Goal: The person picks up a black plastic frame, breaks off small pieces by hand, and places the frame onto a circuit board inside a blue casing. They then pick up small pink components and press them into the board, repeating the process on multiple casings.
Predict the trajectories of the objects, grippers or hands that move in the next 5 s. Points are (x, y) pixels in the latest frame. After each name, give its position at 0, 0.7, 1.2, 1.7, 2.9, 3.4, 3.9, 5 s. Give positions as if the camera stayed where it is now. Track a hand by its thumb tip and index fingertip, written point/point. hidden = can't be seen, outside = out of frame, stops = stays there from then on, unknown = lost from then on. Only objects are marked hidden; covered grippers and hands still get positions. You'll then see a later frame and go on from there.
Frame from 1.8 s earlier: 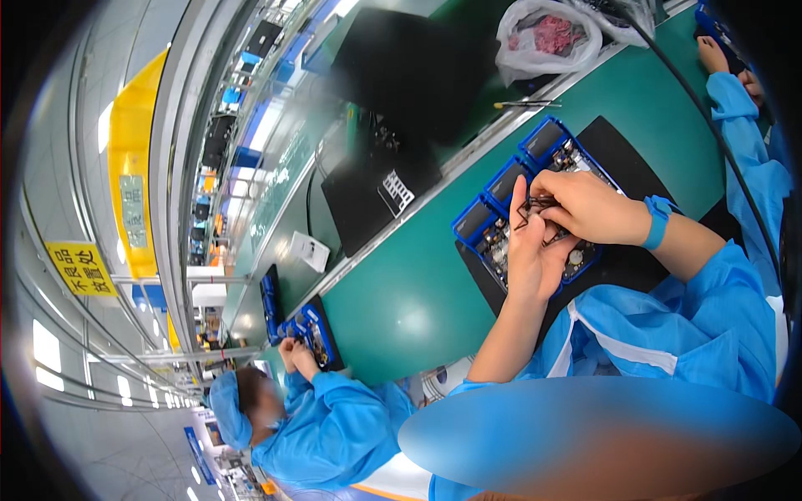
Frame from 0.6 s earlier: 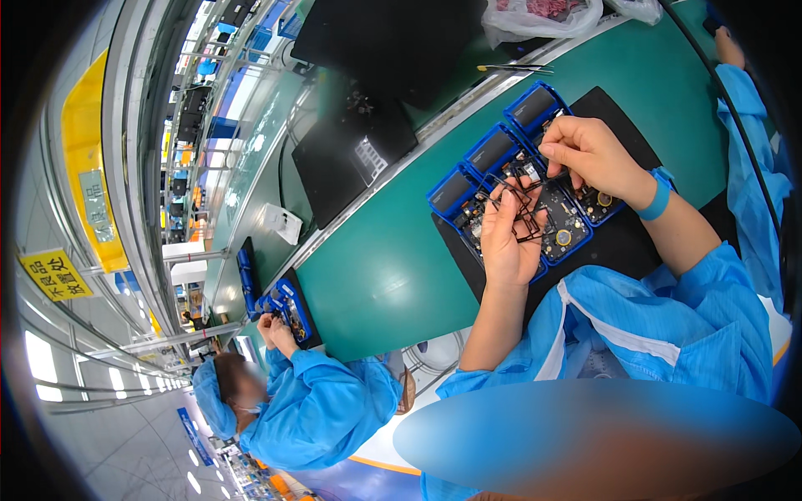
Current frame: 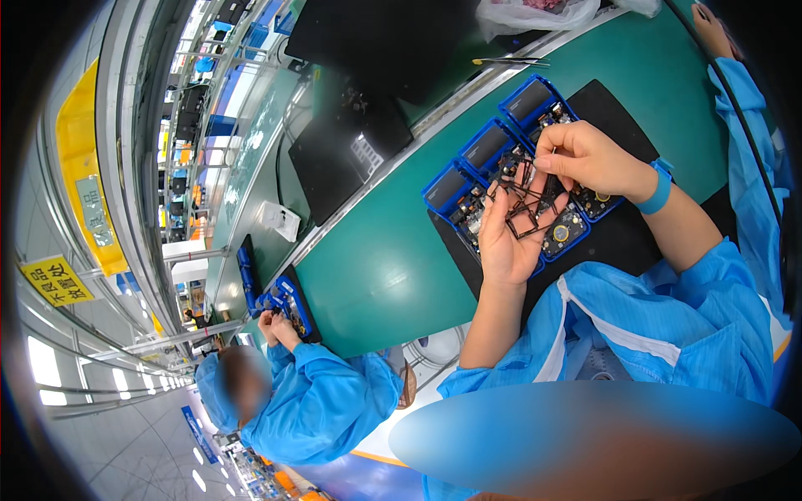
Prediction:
bunch of black plastic frames: (526, 207) (519, 205) (501, 211) (485, 214) (570, 277) (567, 275) (519, 274) (514, 286)
black plastic frame: hidden hidden (535, 188) (525, 198) (579, 181) (581, 183) hidden (582, 180)
left hand: (494, 189)/(511, 170) (501, 193)/(503, 168) (501, 197)/(490, 177) (497, 200)/(481, 181) (575, 284)/(581, 251) (572, 281)/(577, 249) (487, 259)/(512, 226) (483, 272)/(509, 244)
right hand: (536, 158)/(545, 167) (538, 178)/(549, 175) (538, 171)/(548, 177) (541, 188)/(543, 187) (610, 182)/(600, 180) (612, 185)/(599, 183) (601, 199)/(583, 184) (621, 214)/(611, 200)

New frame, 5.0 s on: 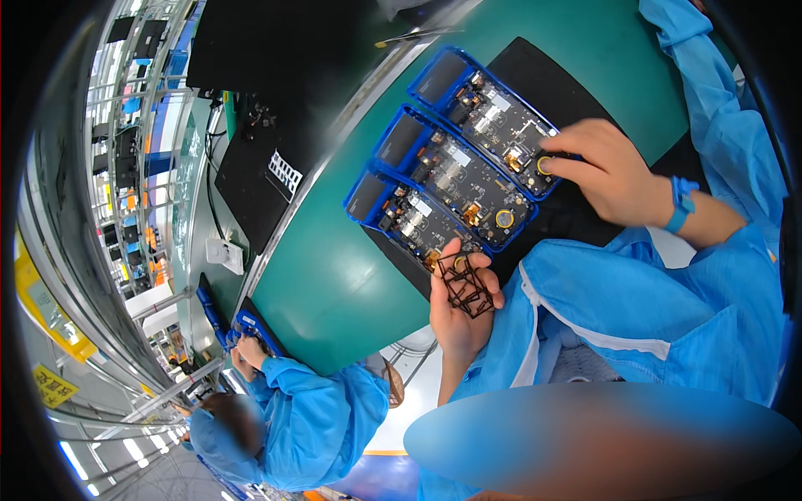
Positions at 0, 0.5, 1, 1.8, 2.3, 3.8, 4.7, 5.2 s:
bunch of black plastic frames: (465, 284) (480, 283) (459, 266) (456, 301) (456, 300) hidden (457, 307) hidden
black plastic frame: hidden hidden (488, 231) (482, 207) stops
left hand: (428, 276)/(450, 239) (466, 274)/(478, 241) (482, 254)/(460, 225) (465, 282)/(453, 262) (466, 284)/(452, 263) unknown
right hand: (572, 184)/(557, 172) (559, 233)/(551, 213) (526, 243)/(496, 215) (515, 203)/(505, 201) (515, 201)/(502, 198) (517, 206)/(504, 202) (515, 210)/(499, 206) (515, 211)/(499, 208)

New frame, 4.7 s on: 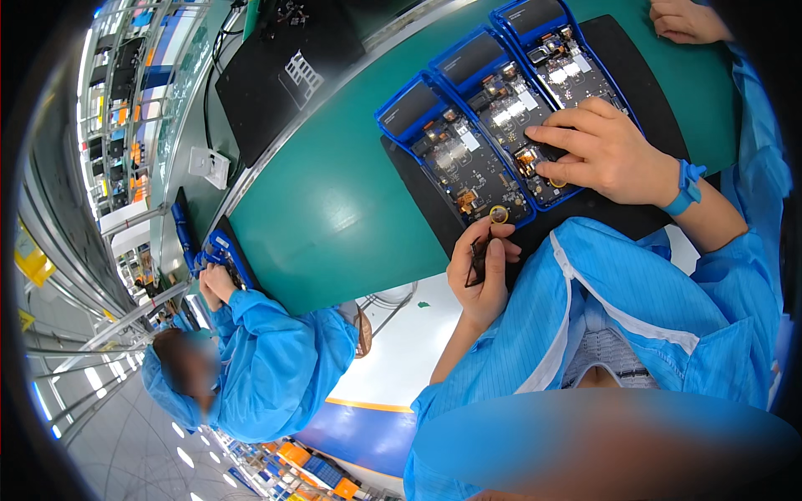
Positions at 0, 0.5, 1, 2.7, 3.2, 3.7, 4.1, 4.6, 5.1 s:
right hand: (568, 172)/(552, 163) (567, 174)/(552, 165) (569, 166)/(537, 144) (570, 168)/(545, 157) (568, 171)/(541, 162) (566, 178)/(540, 167) (565, 181)/(538, 167) (567, 182)/(545, 170) (568, 180)/(546, 173)

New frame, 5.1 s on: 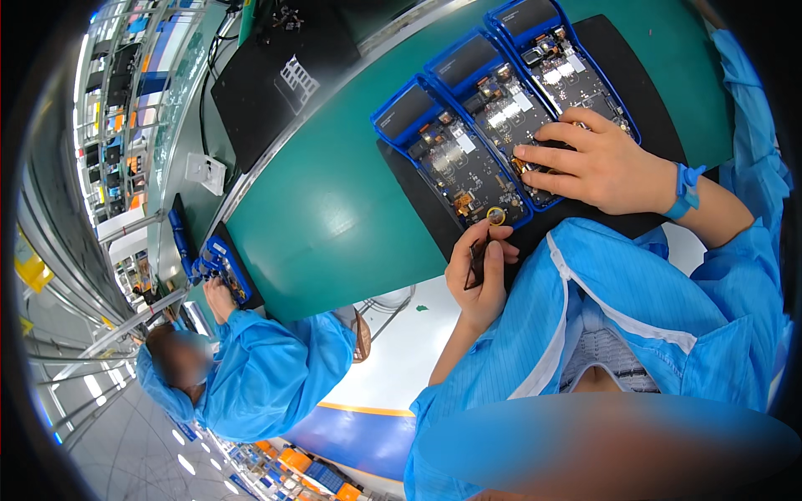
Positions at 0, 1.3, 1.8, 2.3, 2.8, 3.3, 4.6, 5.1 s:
right hand: (562, 179)/(540, 173) (565, 181)/(548, 173) (559, 177)/(538, 165) (560, 182)/(538, 171) (564, 180)/(536, 168) (563, 180)/(536, 169) (571, 162)/(561, 130) (571, 155)/(559, 129)

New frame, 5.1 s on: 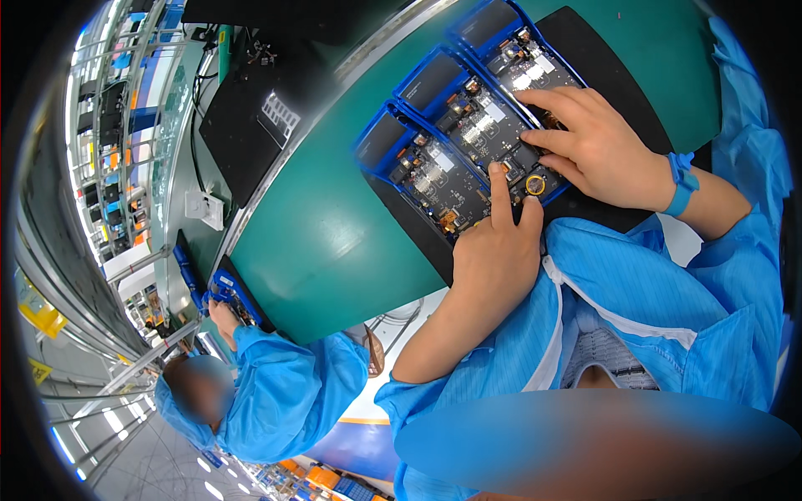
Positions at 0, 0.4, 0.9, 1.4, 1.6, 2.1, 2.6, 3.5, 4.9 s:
bunch of black plastic frames: hidden hidden hidden hidden hidden (526, 263) (498, 258) (494, 255) hidden
black plastic frame: (516, 163) (515, 161) (511, 164) (509, 167) (508, 164) (503, 166) (509, 163) (548, 250) (506, 168)
left hand: (526, 228)/(519, 206) (523, 228)/(517, 207) (529, 246)/(529, 217) (534, 242)/(528, 216) (533, 245)/(529, 215) (519, 248)/(524, 216) (510, 246)/(514, 218) (516, 241)/(534, 254) (504, 257)/(507, 232)
right hand: (552, 158)/(537, 135) (553, 160)/(537, 137) (547, 158)/(535, 136) (550, 163)/(535, 139) (551, 161)/(530, 135) (530, 152)/(523, 136) (524, 145)/(518, 139) (578, 242)/(575, 230) (544, 168)/(524, 163)

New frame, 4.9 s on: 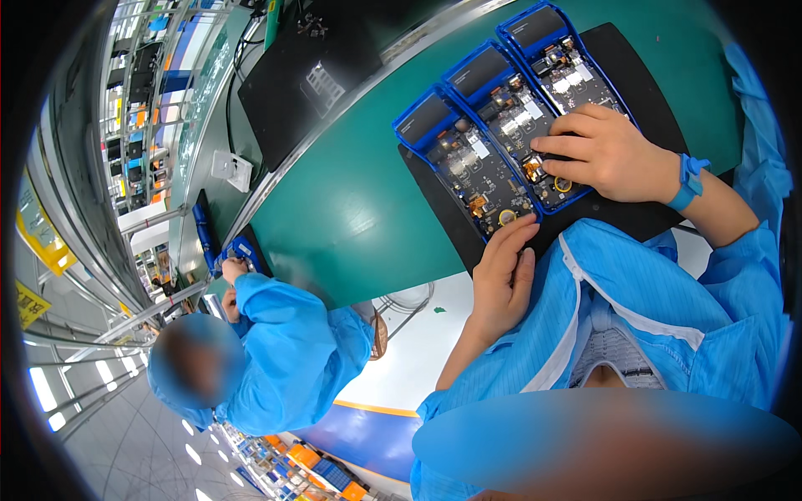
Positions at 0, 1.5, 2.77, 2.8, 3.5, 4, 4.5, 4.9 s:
bunch of black plastic frames: hidden (511, 255) (499, 268) (492, 285) hidden hidden hidden hidden
black plastic frame: hidden hidden (508, 240) (508, 208) stops
left hand: (526, 249)/(533, 226) (498, 231)/(516, 204) (453, 253)/(469, 201) (450, 260)/(462, 211) (501, 255)/(486, 228) (508, 251)/(493, 219) (527, 253)/(502, 213) (531, 255)/(501, 215)
right hand: (574, 171)/(556, 163) (592, 146)/(566, 123) (534, 238)/(514, 207) (538, 224)/(519, 194) (546, 202)/(522, 180) (543, 200)/(522, 178) (532, 212)/(504, 193) (535, 206)/(511, 184)

